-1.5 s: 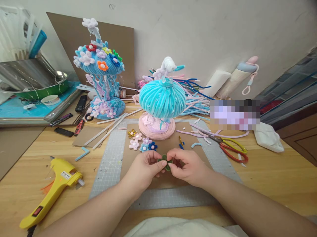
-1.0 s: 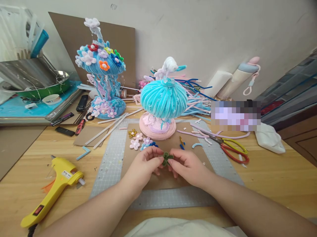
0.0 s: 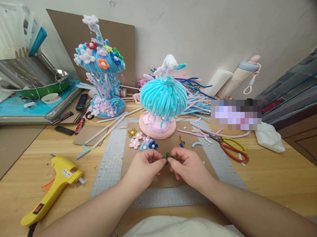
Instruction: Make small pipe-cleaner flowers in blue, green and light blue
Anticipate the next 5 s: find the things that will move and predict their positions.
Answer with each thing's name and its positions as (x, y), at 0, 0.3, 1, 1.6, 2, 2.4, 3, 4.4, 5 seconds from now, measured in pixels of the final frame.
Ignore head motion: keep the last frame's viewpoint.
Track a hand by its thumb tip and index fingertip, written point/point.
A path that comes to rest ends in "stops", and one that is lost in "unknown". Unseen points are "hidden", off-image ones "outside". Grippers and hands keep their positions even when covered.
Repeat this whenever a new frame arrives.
left hand: (167, 159)/(163, 162) (166, 160)/(164, 160) (164, 163)/(166, 165) (165, 160)/(166, 164) (162, 164)/(162, 171) (164, 159)/(164, 160) (164, 163)/(165, 165) (165, 164)/(167, 163) (165, 161)/(164, 164)
right hand: (168, 160)/(171, 163) (167, 161)/(169, 167) (168, 164)/(176, 171) (168, 162)/(173, 172) (169, 164)/(179, 173) (169, 160)/(172, 167) (168, 164)/(174, 172) (168, 164)/(174, 171) (167, 161)/(170, 169)

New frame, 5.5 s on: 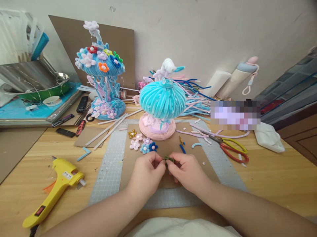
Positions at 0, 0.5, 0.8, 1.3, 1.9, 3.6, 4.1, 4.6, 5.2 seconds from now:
green pipe-cleaner flower: (167, 159) (167, 161) (165, 162) (163, 160) (159, 162) (160, 157) stops
small pale pink pipe-cleaner piece: hidden hidden hidden hidden hidden hidden (201, 113) (163, 167) (166, 172)
left hand: (165, 162)/(164, 166) (168, 156)/(167, 155) (163, 157)/(163, 155) (154, 158)/(164, 155) (153, 166)/(158, 167) (143, 208)/(147, 220) (177, 205)/(179, 208) (161, 166)/(157, 176) (165, 174)/(163, 184)
right hand: (167, 161)/(171, 171) (168, 155)/(168, 165) (177, 145)/(172, 155) (216, 128)/(211, 134) (229, 134)/(224, 134) (199, 120)/(197, 120) (204, 114)/(201, 117) (164, 165)/(164, 170) (170, 170)/(170, 175)

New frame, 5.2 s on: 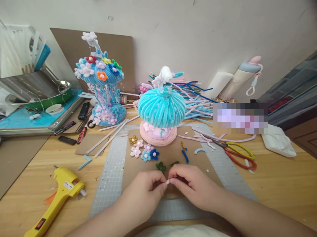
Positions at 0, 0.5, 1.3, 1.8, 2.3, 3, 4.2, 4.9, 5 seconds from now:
small pale pink pipe-cleaner piece: (167, 182) (167, 180) (168, 178) (168, 177) (169, 177) (173, 184) (170, 174) (170, 179) (170, 181)
left hand: (167, 184)/(165, 195) (164, 182)/(164, 186) (162, 184)/(165, 191) (162, 179)/(164, 184) (165, 178)/(165, 186) (169, 185)/(168, 193) (164, 179)/(164, 184) (164, 183)/(169, 184) (166, 187)/(171, 184)
right hand: (172, 180)/(172, 185) (173, 178)/(173, 184) (176, 182)/(168, 184) (175, 190)/(170, 192) (174, 178)/(171, 185) (172, 178)/(179, 188) (174, 179)/(169, 181) (171, 179)/(172, 182) (171, 180)/(172, 184)

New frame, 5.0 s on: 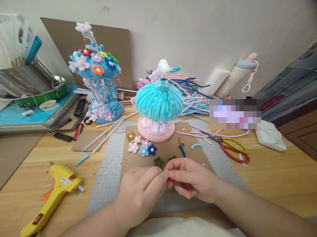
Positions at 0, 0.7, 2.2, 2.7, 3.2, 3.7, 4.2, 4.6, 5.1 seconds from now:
small pale pink pipe-cleaner piece: (167, 174) (174, 181) (168, 175) (166, 182) (167, 177) (167, 179) (170, 174) (166, 171) (165, 173)
left hand: (163, 180)/(168, 177) (165, 183)/(173, 180) (161, 181)/(165, 183) (163, 183)/(163, 188) (163, 180)/(167, 182) (166, 179)/(164, 185) (171, 173)/(171, 166) (170, 172)/(167, 172) (172, 173)/(162, 173)
right hand: (168, 173)/(169, 177) (174, 182)/(175, 184) (167, 176)/(172, 180) (174, 183)/(173, 190) (168, 176)/(172, 182) (173, 181)/(173, 188) (169, 172)/(172, 177) (165, 171)/(168, 178) (228, 144)/(226, 144)

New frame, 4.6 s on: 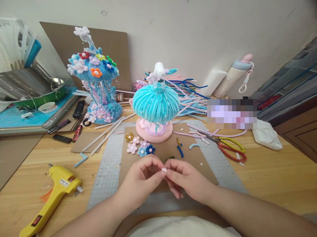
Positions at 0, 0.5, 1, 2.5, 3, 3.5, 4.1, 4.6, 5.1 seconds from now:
small pale pink pipe-cleaner piece: (164, 170) (162, 173) (161, 167) (208, 162) (211, 151) (209, 148) (181, 173) hidden hidden
scissors with red and yellow handles: (222, 143) (221, 142) (251, 144) (215, 179) (218, 173) (217, 164) (222, 153) stops
left hand: (167, 171)/(165, 172) (169, 173)/(160, 173) (164, 168)/(159, 170) (204, 169)/(205, 170) (207, 155)/(208, 156) (208, 151)/(210, 152) (180, 172)/(177, 174) (100, 207)/(110, 209) (95, 206)/(102, 212)
right hand: (163, 170)/(166, 178) (225, 144)/(223, 143) (240, 151)/(246, 157) (205, 182)/(217, 183) (209, 173)/(211, 182) (209, 167)/(213, 179) (202, 158)/(197, 159) (193, 161)/(193, 167) (194, 162)/(194, 166)

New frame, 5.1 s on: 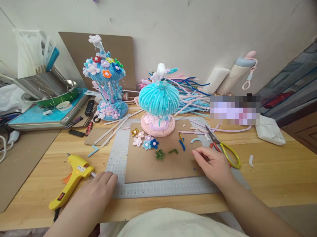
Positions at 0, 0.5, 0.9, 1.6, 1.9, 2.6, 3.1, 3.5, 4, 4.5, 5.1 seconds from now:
left hand: (107, 187)/(113, 193) (113, 188)/(117, 196) (115, 184)/(115, 192) (115, 182)/(115, 185) (115, 182)/(115, 187) (109, 182)/(110, 187) (110, 181)/(111, 187) (109, 180)/(110, 187) (110, 187)/(112, 190) (109, 187)/(109, 188) (113, 183)/(112, 188)

